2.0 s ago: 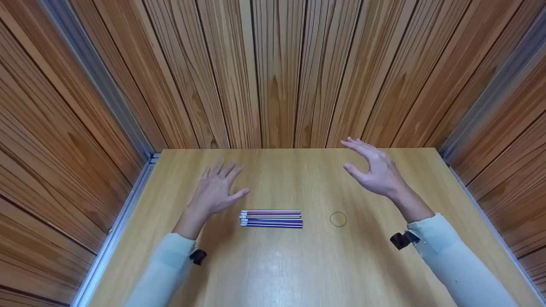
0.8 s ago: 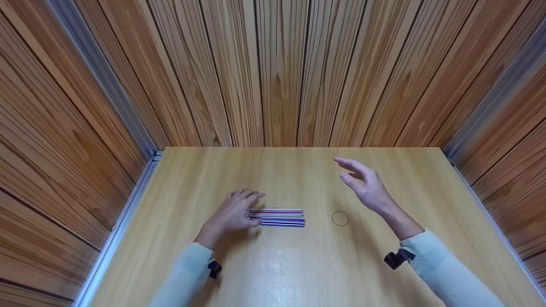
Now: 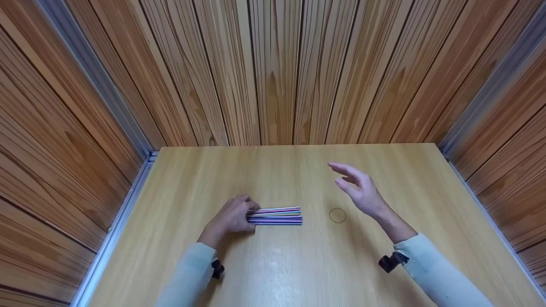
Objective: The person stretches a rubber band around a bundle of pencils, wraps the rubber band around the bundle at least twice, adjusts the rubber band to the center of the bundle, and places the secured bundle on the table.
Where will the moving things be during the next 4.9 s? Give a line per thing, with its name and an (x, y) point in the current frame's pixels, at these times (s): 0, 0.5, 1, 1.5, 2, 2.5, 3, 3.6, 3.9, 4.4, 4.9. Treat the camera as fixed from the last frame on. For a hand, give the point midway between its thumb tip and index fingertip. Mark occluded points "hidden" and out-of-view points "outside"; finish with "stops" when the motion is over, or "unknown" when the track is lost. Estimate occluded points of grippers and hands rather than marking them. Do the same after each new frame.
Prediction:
bundle of colored pencils: (272, 217) (272, 218) (272, 216) (270, 214) (269, 213) (268, 211) (265, 198) (271, 185) (278, 184) stops
left hand: (262, 218) (262, 222) (263, 222) (261, 218) (261, 214) (261, 214) (260, 203) (264, 191) (270, 190) (272, 190) (275, 190)
right hand: (337, 173) (333, 177) (333, 173) (328, 173) (316, 186) (317, 186) (325, 177) (327, 175) (321, 178) (315, 184) (313, 186)

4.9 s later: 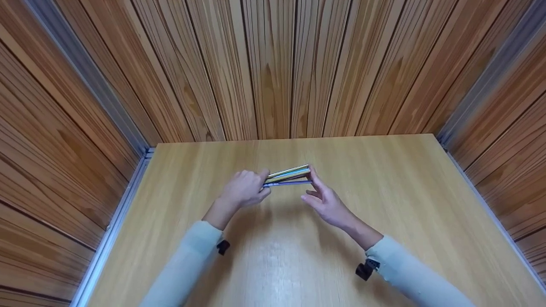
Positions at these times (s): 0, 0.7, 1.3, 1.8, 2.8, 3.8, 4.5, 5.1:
bundle of colored pencils: (278, 179) (274, 180) (275, 180) (272, 180) (267, 179) stops
tan rubber band: (336, 208) (336, 208) (336, 208) (336, 208) (336, 208) (336, 208) (333, 208) (334, 187)
left hand: (272, 184) (271, 186) (272, 186) (267, 187) (263, 186) stops
right hand: (311, 180) (306, 184) (308, 182) (315, 176) (333, 202) (335, 216) (338, 212) (341, 187)

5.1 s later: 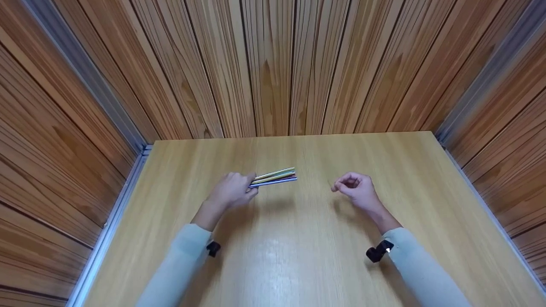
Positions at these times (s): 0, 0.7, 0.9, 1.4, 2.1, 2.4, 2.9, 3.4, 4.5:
bundle of colored pencils: (264, 179) (263, 179) (262, 179) (261, 179) (261, 176) (265, 173) (279, 174) (286, 177) (287, 184)
tan rubber band: (332, 185) (331, 181) (334, 180) (346, 168) (340, 172) (330, 175) (319, 174) (308, 176) (304, 174)
left hand: (259, 187) (259, 186) (258, 187) (254, 187) (256, 184) (259, 181) (272, 181) (279, 183) (285, 190)
right hand: (340, 185) (334, 179) (338, 178) (339, 166) (334, 172) (325, 177) (313, 175) (302, 179) (299, 177)

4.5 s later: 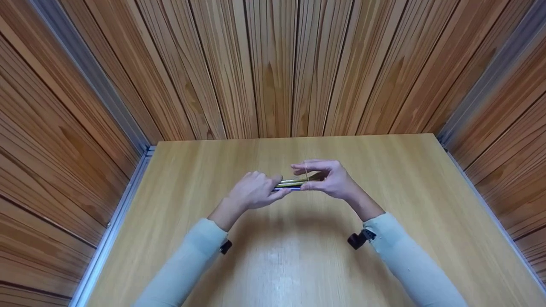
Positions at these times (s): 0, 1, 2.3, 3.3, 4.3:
bundle of colored pencils: (289, 185) (282, 180) (274, 158) (285, 173) (290, 186)
tan rubber band: (306, 175) (301, 178) (304, 163) (316, 169) (306, 183)
left hand: (287, 191) (280, 187) (278, 169) (281, 178) (284, 189)
right hand: (301, 178) (302, 183) (301, 188) (320, 168) (302, 186)

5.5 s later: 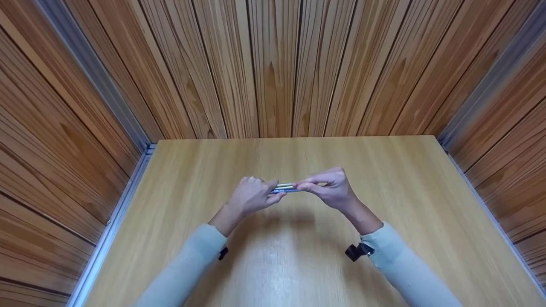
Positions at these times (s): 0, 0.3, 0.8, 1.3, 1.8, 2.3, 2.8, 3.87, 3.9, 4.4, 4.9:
bundle of colored pencils: (288, 188) (278, 174) (277, 166) (282, 163) (281, 168) (281, 175) (283, 183) (283, 189) (283, 188) (288, 188) (289, 187)
tan rubber band: (304, 184) (299, 177) (299, 174) (308, 161) (314, 163) (315, 170) (307, 182) (302, 187) (301, 187) (307, 186) (309, 186)
left hand: (282, 192) (276, 180) (276, 174) (284, 174) (280, 175) (277, 178) (276, 186) (279, 192) (278, 192) (283, 192) (286, 192)
right hand: (302, 186) (300, 194) (295, 197) (314, 171) (320, 160) (317, 165) (306, 184) (314, 185) stops

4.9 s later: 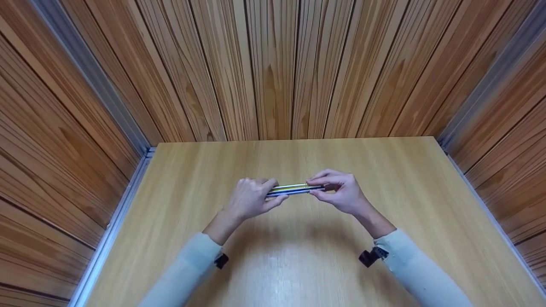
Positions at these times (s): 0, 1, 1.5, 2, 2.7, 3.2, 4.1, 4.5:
bundle of colored pencils: (288, 189) (294, 183) (294, 183) (295, 182) (299, 189) (297, 184) (301, 184) (300, 187)
tan rubber band: (308, 188) (312, 182) (313, 182) (314, 182) (319, 190) (317, 183) (315, 184) (312, 187)
left hand: (285, 194) (286, 185) (286, 185) (289, 184) (289, 189) stops

